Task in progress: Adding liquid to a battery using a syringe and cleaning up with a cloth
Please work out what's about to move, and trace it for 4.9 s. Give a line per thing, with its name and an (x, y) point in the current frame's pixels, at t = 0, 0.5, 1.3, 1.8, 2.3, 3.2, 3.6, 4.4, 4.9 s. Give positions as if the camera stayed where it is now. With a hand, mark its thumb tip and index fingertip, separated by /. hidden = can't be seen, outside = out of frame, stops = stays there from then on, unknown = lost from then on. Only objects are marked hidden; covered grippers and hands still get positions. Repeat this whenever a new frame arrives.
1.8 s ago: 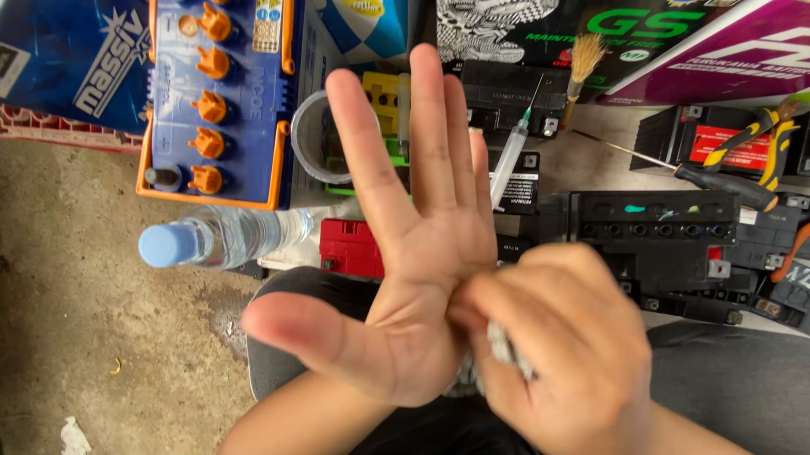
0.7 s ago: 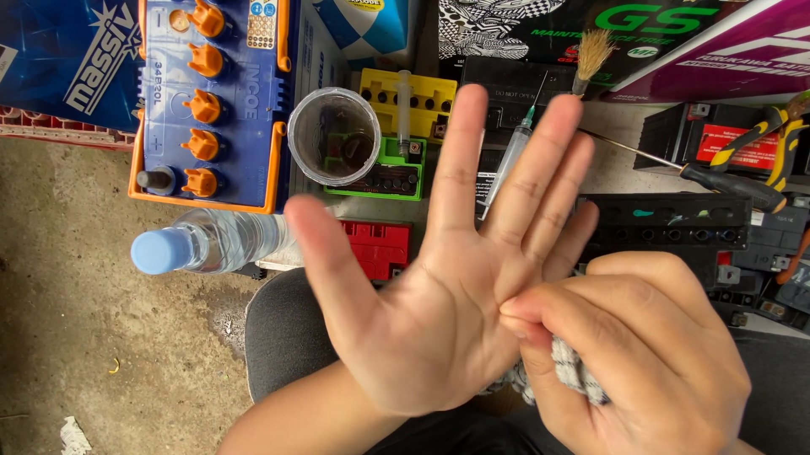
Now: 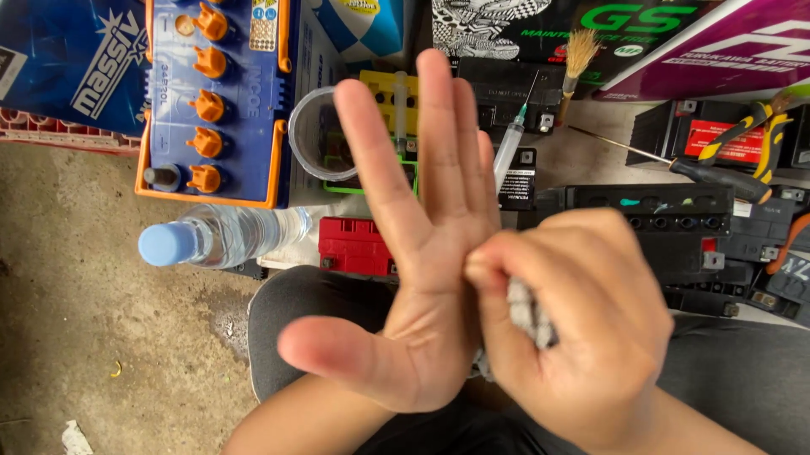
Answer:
black and white checkered cloth: (521, 322) (519, 308) (500, 300) (495, 299) (480, 324) (476, 329) (513, 349) (648, 241) (741, 167)
left hand: (295, 358)/(360, 106) (284, 250)/(404, 81) (308, 220)/(410, 79) (317, 220)/(423, 80) (302, 209)/(421, 76) (307, 197)/(418, 70) (322, 165)/(481, 72) (323, 161)/(492, 76) (289, 246)/(440, 66)
right hand: (481, 259)/(488, 249) (487, 264)/(487, 254) (477, 260)/(482, 252) (476, 258)/(482, 258) (474, 280)/(471, 284) (477, 280)/(483, 292) (510, 308)/(510, 304) unknown

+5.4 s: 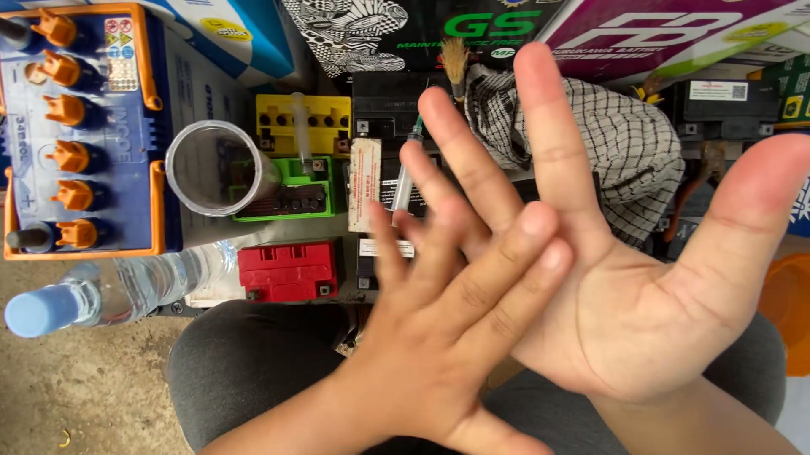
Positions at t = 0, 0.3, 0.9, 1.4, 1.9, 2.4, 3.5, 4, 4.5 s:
left hand: outside/(539, 268) outside/(580, 263) (268, 332)/(380, 165) (206, 283)/(349, 155) (99, 321)/(267, 159) (97, 399)/(187, 241) outside/(137, 291) (150, 388)/(219, 270) (180, 377)/(249, 247)
right hand: (795, 165)/(528, 62) outside/(638, 7) (492, 341)/(532, 33) outside/(384, 237) outside/(285, 343) outside/(250, 393) outside/(248, 431) outside/(282, 375) outside/(313, 375)

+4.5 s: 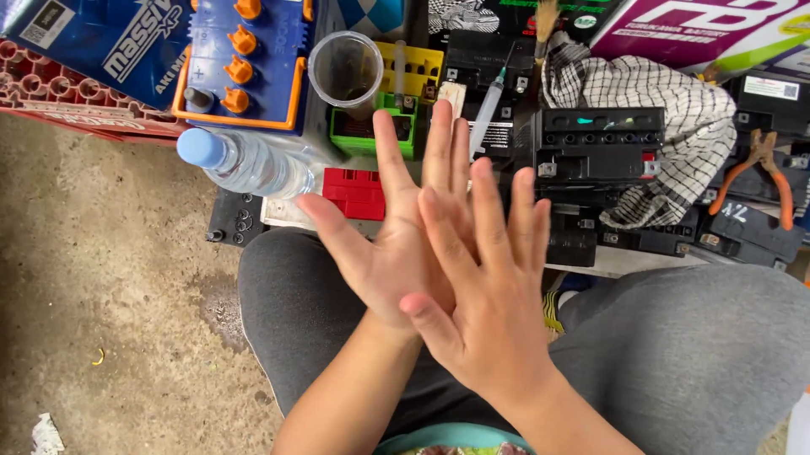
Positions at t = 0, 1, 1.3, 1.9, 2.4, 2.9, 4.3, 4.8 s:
left hand: (312, 209)/(385, 113) (270, 202)/(369, 82) (311, 248)/(410, 106) (306, 238)/(404, 107) (308, 195)/(426, 99) (332, 216)/(427, 102) (293, 65)/outside (356, 15)/(476, 4)
right hand: (411, 309)/(431, 202) (461, 314)/(481, 214) (451, 254)/(434, 223) (460, 269)/(454, 245) (462, 265)/(451, 217) (474, 222)/(460, 222) (505, 239)/(504, 217) (590, 77)/(596, 52)

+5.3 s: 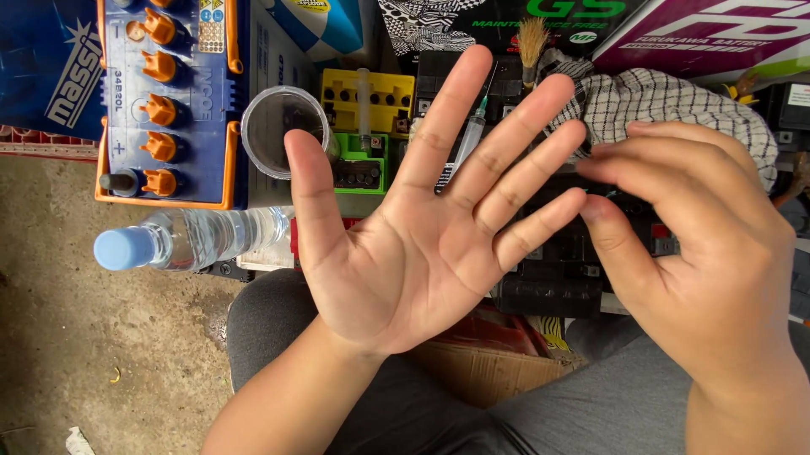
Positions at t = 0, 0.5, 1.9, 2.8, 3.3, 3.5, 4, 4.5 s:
left hand: (294, 142)/(476, 58) (312, 142)/(453, 59) (483, 211)/(487, 161) (627, 329)/(634, 220) (530, 254)/(507, 139) (542, 282)/(522, 164) (601, 282)/(624, 267) (537, 275)/(534, 265)
right hand: (592, 187)/(593, 167) (809, 241)/(660, 118) outside/(649, 101) unknown

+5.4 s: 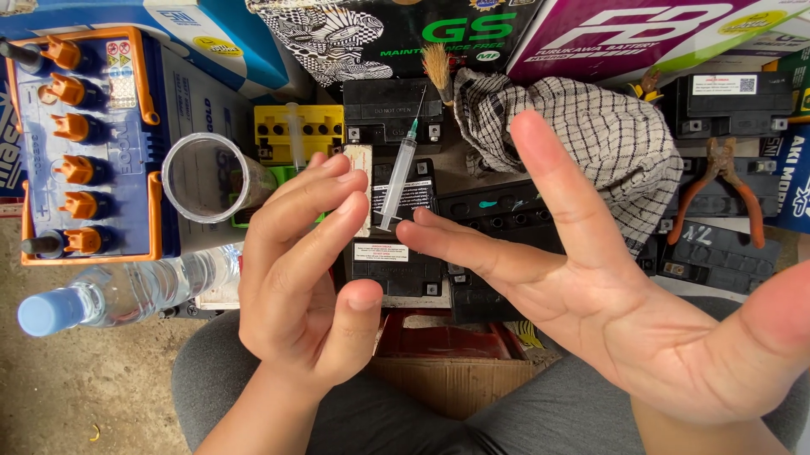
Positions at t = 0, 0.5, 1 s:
left hand: (356, 296)/(355, 208) (179, 196)/(337, 113) (185, 181)/(341, 107)

